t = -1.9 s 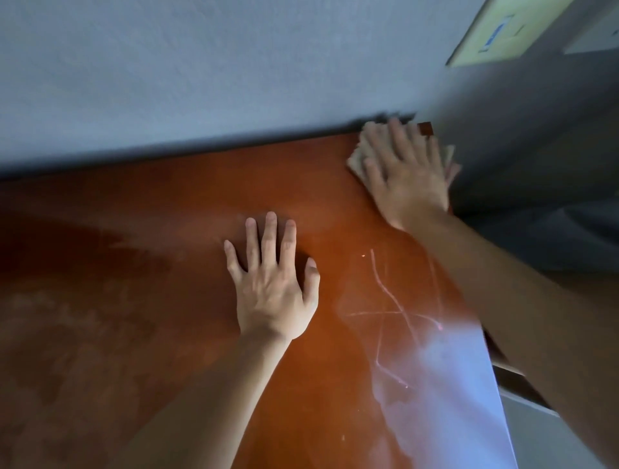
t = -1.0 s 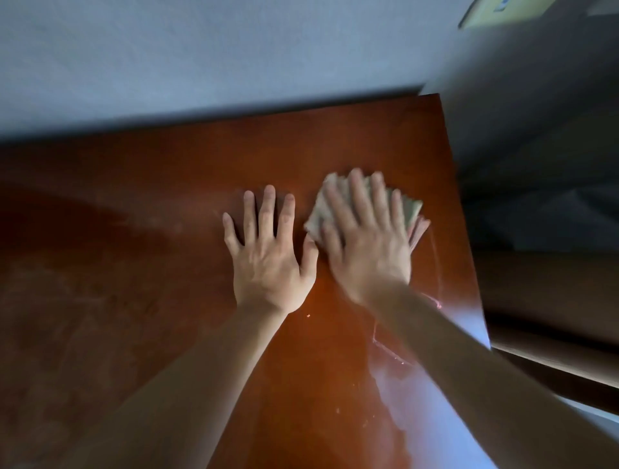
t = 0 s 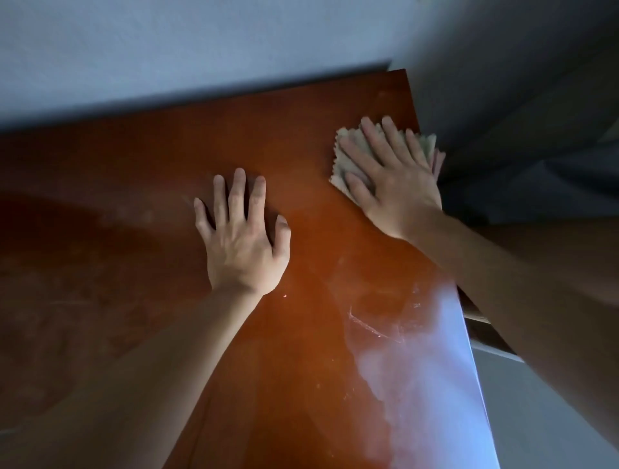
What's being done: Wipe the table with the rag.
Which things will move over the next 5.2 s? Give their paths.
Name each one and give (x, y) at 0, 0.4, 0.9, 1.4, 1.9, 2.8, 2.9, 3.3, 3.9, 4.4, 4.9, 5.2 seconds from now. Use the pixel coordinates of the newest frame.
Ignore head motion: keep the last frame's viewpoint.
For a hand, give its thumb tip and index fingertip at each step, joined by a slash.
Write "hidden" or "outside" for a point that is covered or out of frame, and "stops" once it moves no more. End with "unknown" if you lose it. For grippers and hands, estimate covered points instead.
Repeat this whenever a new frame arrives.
grey-green rag with pink underside: (385, 165) (415, 279) (394, 267) (350, 240) (320, 364) (356, 298) (355, 281) (358, 395) outside outside (357, 457) (449, 454)
left hand: (276, 215)/(255, 178) (275, 214)/(254, 179) (279, 215)/(253, 178) (274, 220)/(261, 183) (257, 361)/(250, 320) (270, 380)/(259, 336) (271, 381)/(260, 336) (272, 385)/(260, 336) (271, 383)/(260, 337) (271, 385)/(265, 342) stops
right hand: (354, 174)/(349, 133) (380, 286)/(377, 247) (362, 274)/(356, 233) (314, 250)/(308, 210) (290, 389)/(274, 347) (321, 305)/(312, 261) (317, 290)/(312, 246) (328, 413)/(315, 363) outside/(305, 447) outside/(310, 431) (324, 448)/(336, 406) (413, 440)/(425, 398)

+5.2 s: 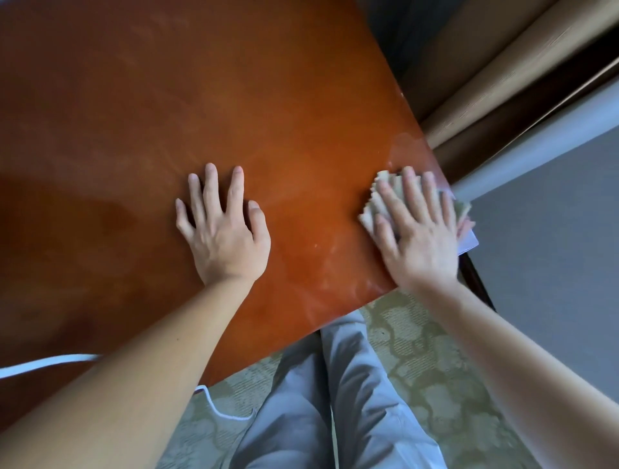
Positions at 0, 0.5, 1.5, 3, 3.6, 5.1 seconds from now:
grey-green rag with pink underside: (414, 215) (413, 226) (389, 187) (374, 195) (337, 254) (189, 75)
right hand: (381, 215)/(385, 181) (383, 227)/(385, 194) (356, 189)/(362, 153) (342, 202)/(340, 168) (307, 270)/(296, 231) (164, 100)/(142, 75)

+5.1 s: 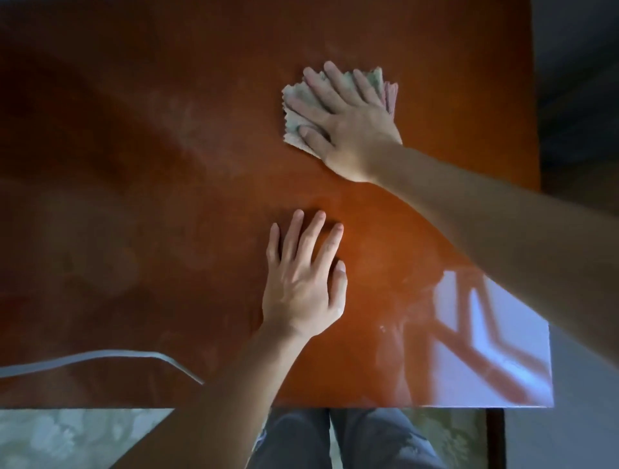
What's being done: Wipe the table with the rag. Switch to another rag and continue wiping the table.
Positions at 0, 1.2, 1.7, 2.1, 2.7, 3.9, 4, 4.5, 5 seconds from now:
grey-green rag with pink underside: (337, 110) (397, 341) (114, 334) outside outside outside stops
left hand: (335, 260)/(332, 225) (270, 361)/(280, 328) (24, 400)/(29, 363) outside outside outside outside outside outside
right hand: (304, 127)/(293, 93) (365, 332)/(384, 288) (94, 339)/(112, 290) outside outside outside outside outside outside

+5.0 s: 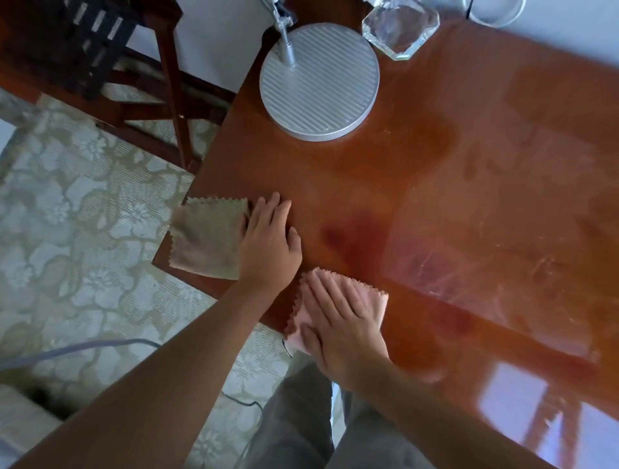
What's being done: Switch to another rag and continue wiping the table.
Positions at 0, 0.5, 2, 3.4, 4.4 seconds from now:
pink rag: (336, 311) (405, 196) (460, 119) (525, 145) (494, 190)
left hand: (289, 228)/(283, 200) (336, 215)/(331, 188) (363, 210)/(359, 181) (412, 206)/(404, 176) (412, 204)/(403, 174)
right hand: (303, 325)/(307, 284) (374, 197)/(391, 160) (428, 121)/(440, 87) (492, 138)/(504, 106) (458, 189)/(476, 156)

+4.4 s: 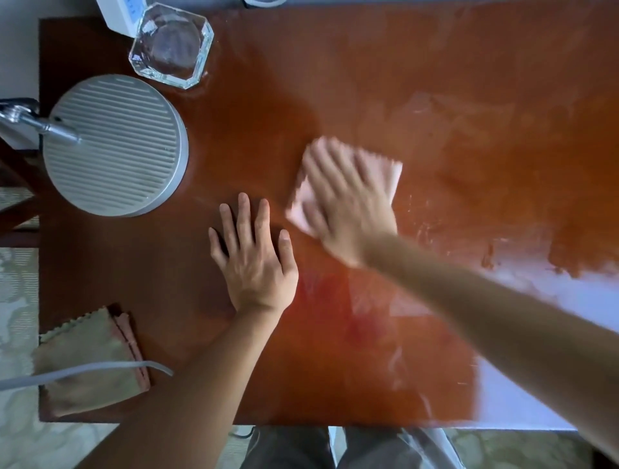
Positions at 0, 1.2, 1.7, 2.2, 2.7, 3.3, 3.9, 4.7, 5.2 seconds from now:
pink rag: (343, 186) (412, 144) (400, 307) (387, 351) (441, 349) (439, 357) (490, 294) (538, 242) (454, 184)
left hand: (278, 231)/(257, 203) (326, 257)/(312, 222) (324, 255)/(310, 221) (322, 257)/(311, 222) (400, 273)/(398, 236) (400, 274)/(397, 236) (397, 274)/(397, 237) (397, 275)/(389, 237) (396, 274)/(388, 237)
right hand: (310, 200)/(315, 155) (380, 150)/(386, 110) (366, 320)/(362, 272) (353, 358)/(362, 313) (404, 340)/(434, 306) (401, 350)/(431, 316) (460, 286)/(494, 256) (501, 237)/(525, 200) (425, 192)/(434, 150)

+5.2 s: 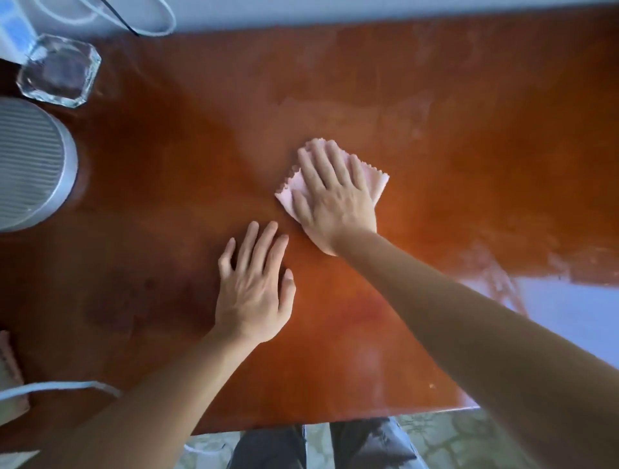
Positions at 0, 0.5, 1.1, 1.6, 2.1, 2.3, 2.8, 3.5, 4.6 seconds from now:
pink rag: (331, 181) (328, 140) (263, 110) (317, 56) (420, 56) (400, 77) (473, 56) (435, 106) (492, 162)
left hand: (284, 268)/(278, 234) (291, 195)/(265, 172) (290, 198)/(265, 176) (291, 197)/(266, 173) (301, 191)/(273, 173) (347, 178)/(322, 148) (379, 177)/(357, 147) (375, 175)/(354, 146) (376, 174)/(355, 142)
right hand: (302, 189)/(313, 151) (299, 142)/(310, 107) (234, 114)/(240, 80) (284, 56)/(293, 25) (387, 52)/(395, 22) (373, 74)/(382, 44) (443, 44)/(461, 18) (406, 105)/(419, 77) (463, 152)/(481, 126)

